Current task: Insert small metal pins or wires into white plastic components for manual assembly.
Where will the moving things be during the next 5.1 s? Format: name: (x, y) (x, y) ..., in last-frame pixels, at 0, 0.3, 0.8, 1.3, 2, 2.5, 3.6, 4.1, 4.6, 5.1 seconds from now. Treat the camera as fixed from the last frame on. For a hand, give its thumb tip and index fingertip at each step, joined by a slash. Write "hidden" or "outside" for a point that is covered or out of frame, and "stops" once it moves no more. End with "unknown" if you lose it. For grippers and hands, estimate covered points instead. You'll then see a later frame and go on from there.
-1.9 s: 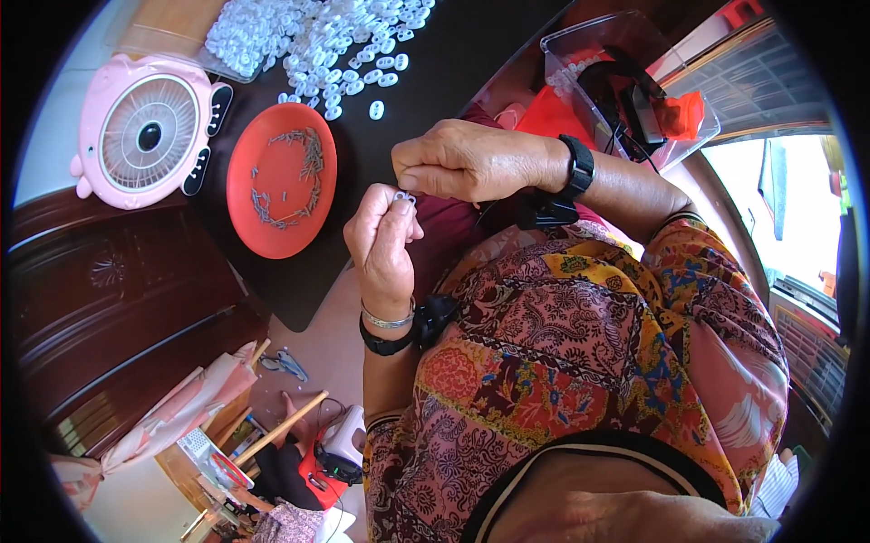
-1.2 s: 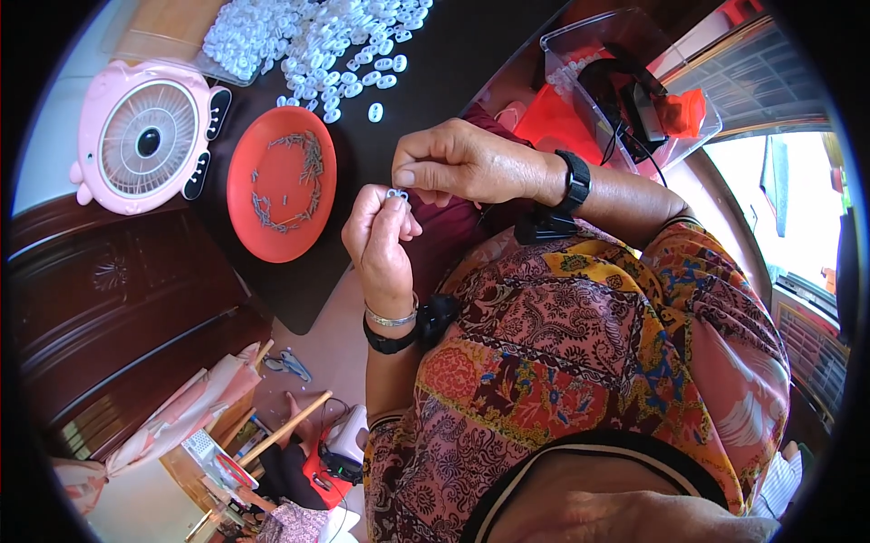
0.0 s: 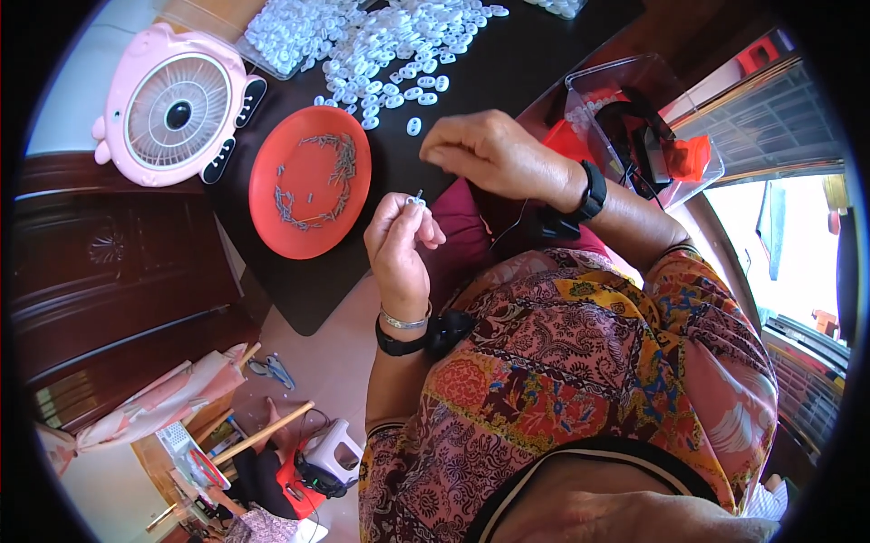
white oval plastic cap with holes: (413, 126) (412, 130) (420, 168) (420, 182) (421, 199) (424, 200) (426, 182) stops
small metal pin: (419, 194) (414, 196) (399, 192) (402, 192) (402, 196) (407, 200) (411, 196) (419, 193) stops
left hand: (412, 203)/(424, 217) (406, 206)/(418, 217) (390, 205)/(406, 217) (393, 204)/(412, 213) (392, 208)/(411, 212) (396, 211)/(414, 216) (404, 208)/(420, 214) (409, 205)/(421, 215) stops
right hand: (434, 159)/(433, 154) (422, 131)/(409, 120) (421, 168)/(401, 164) (430, 187)/(403, 176) (433, 206)/(417, 198) (436, 216)/(413, 196) (436, 190)/(428, 182) (440, 181)/(427, 175) (437, 186)/(430, 179) (441, 178)/(429, 174)

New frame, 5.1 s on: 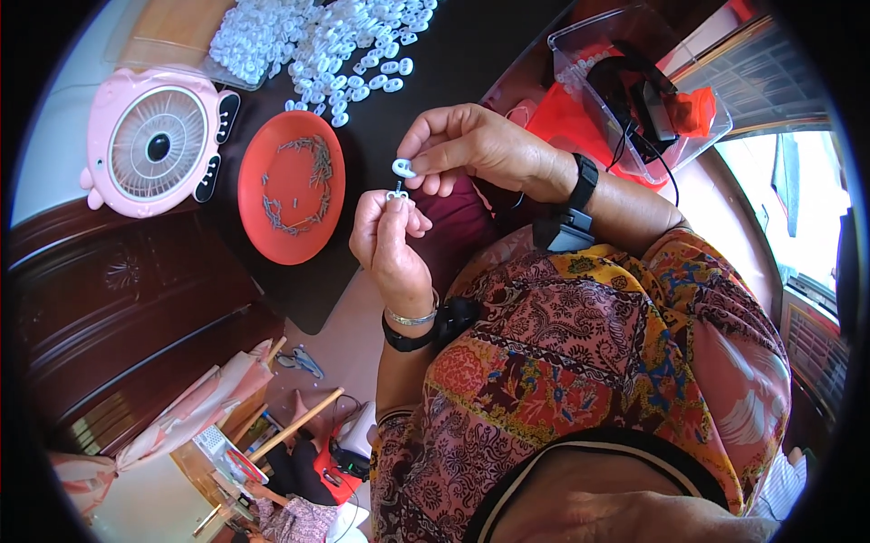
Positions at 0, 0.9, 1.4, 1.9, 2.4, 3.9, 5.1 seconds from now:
small white plastic piece with twin rings: (397, 195) (399, 196) (401, 191) (400, 183) (407, 184) (421, 209) (423, 210)
white oval plastic cap with holes: (404, 168) (401, 174) (400, 181) (397, 174) (401, 174) (416, 203) (419, 204)
left hand: (391, 198)/(404, 211) (393, 198)/(406, 208) (396, 194)/(410, 207) (393, 186)/(410, 191) (394, 182)/(413, 183) (391, 205)/(410, 221) (392, 208)/(408, 232)
right hand: (416, 163)/(404, 160) (413, 172)/(403, 167) (413, 186)/(403, 180) (416, 195)/(404, 170) (418, 199)/(405, 166) (431, 232)/(413, 202) (428, 237)/(416, 203)

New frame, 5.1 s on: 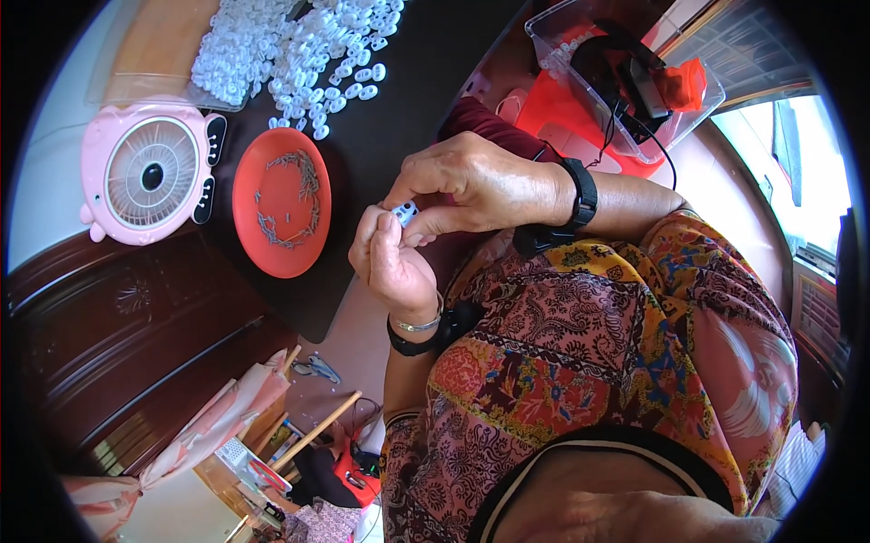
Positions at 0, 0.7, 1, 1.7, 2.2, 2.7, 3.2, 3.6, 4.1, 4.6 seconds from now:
white oval plastic cap with holes: (404, 210) (409, 221) (407, 219) (407, 216) (409, 212) (386, 210) (392, 214) (398, 210) (404, 215) (403, 204)
left hand: (378, 217)/(397, 238) (391, 232)/(402, 230) (383, 224)/(404, 230) (378, 219)/(398, 226) (391, 217)/(404, 210) (368, 214)/(389, 217) (373, 218)/(395, 224) (377, 214)/(399, 225) (383, 215)/(404, 228) (378, 208)/(402, 223)
right hand: (414, 242)/(399, 210) (417, 248)/(411, 219) (417, 246)/(407, 217) (419, 240)/(400, 213) (419, 232)/(404, 207) (403, 219)/(399, 211) (406, 212)/(411, 221) (407, 225)/(396, 211) (414, 232)/(405, 212) (417, 218)/(401, 205)

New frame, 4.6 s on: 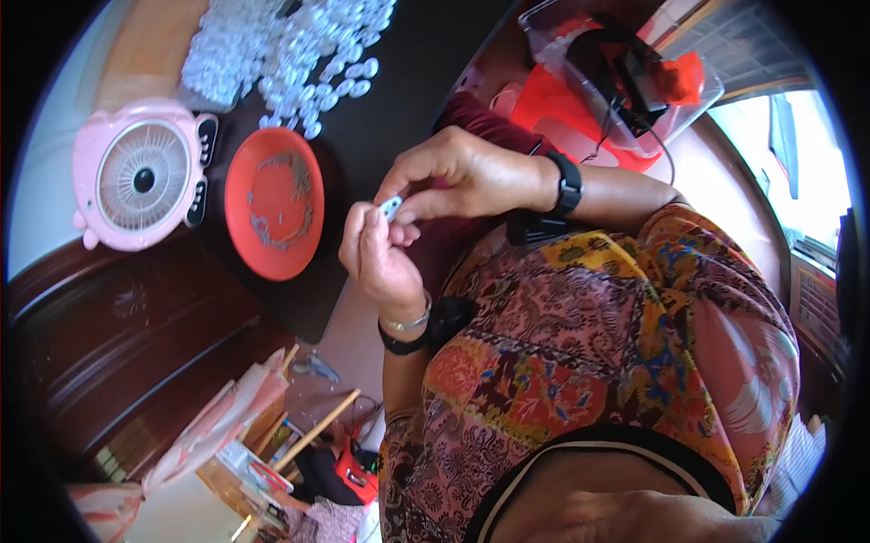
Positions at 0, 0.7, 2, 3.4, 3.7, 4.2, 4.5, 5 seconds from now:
small white plastic piece with twin rings: hidden hidden hidden hidden hidden hidden (368, 235) (340, 249)
left hand: (365, 213)/(390, 227) (386, 217)/(409, 230) (377, 227)/(398, 236) (392, 209)/(410, 213) (396, 211)/(413, 216) (389, 218)/(403, 219) (361, 238)/(376, 248) unknown
right hand: (405, 222)/(387, 209) (555, 18)/(558, 20) (335, 66)/(332, 61) (397, 206)/(387, 203) (400, 214)/(392, 209) (392, 226)/(384, 219) (317, 203)/(307, 197) (288, 207)/(285, 204)

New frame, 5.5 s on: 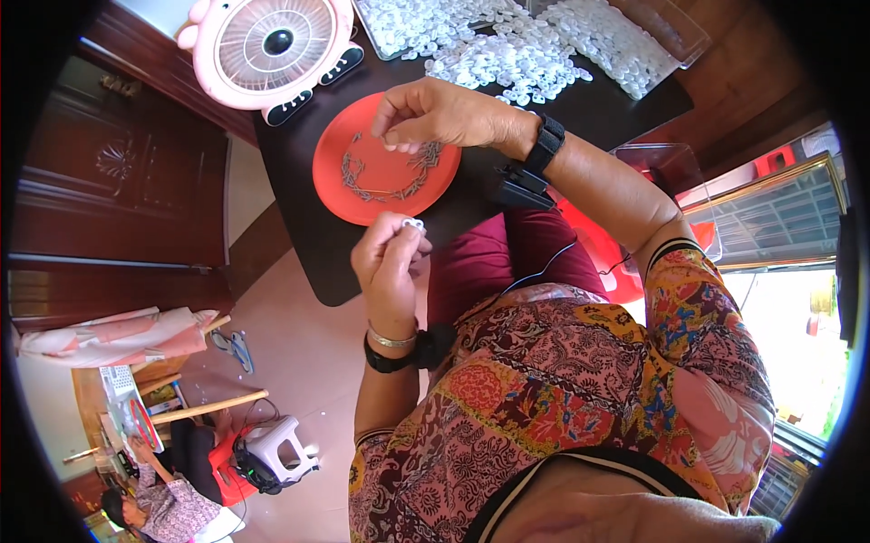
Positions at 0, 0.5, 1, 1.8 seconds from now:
small white plastic piece with twin rings: (413, 223) (398, 177) (404, 163) (364, 155)
left hand: (409, 227)/(416, 234) (393, 179)/(390, 177) (401, 169)/(400, 163) (357, 159)/(373, 164)

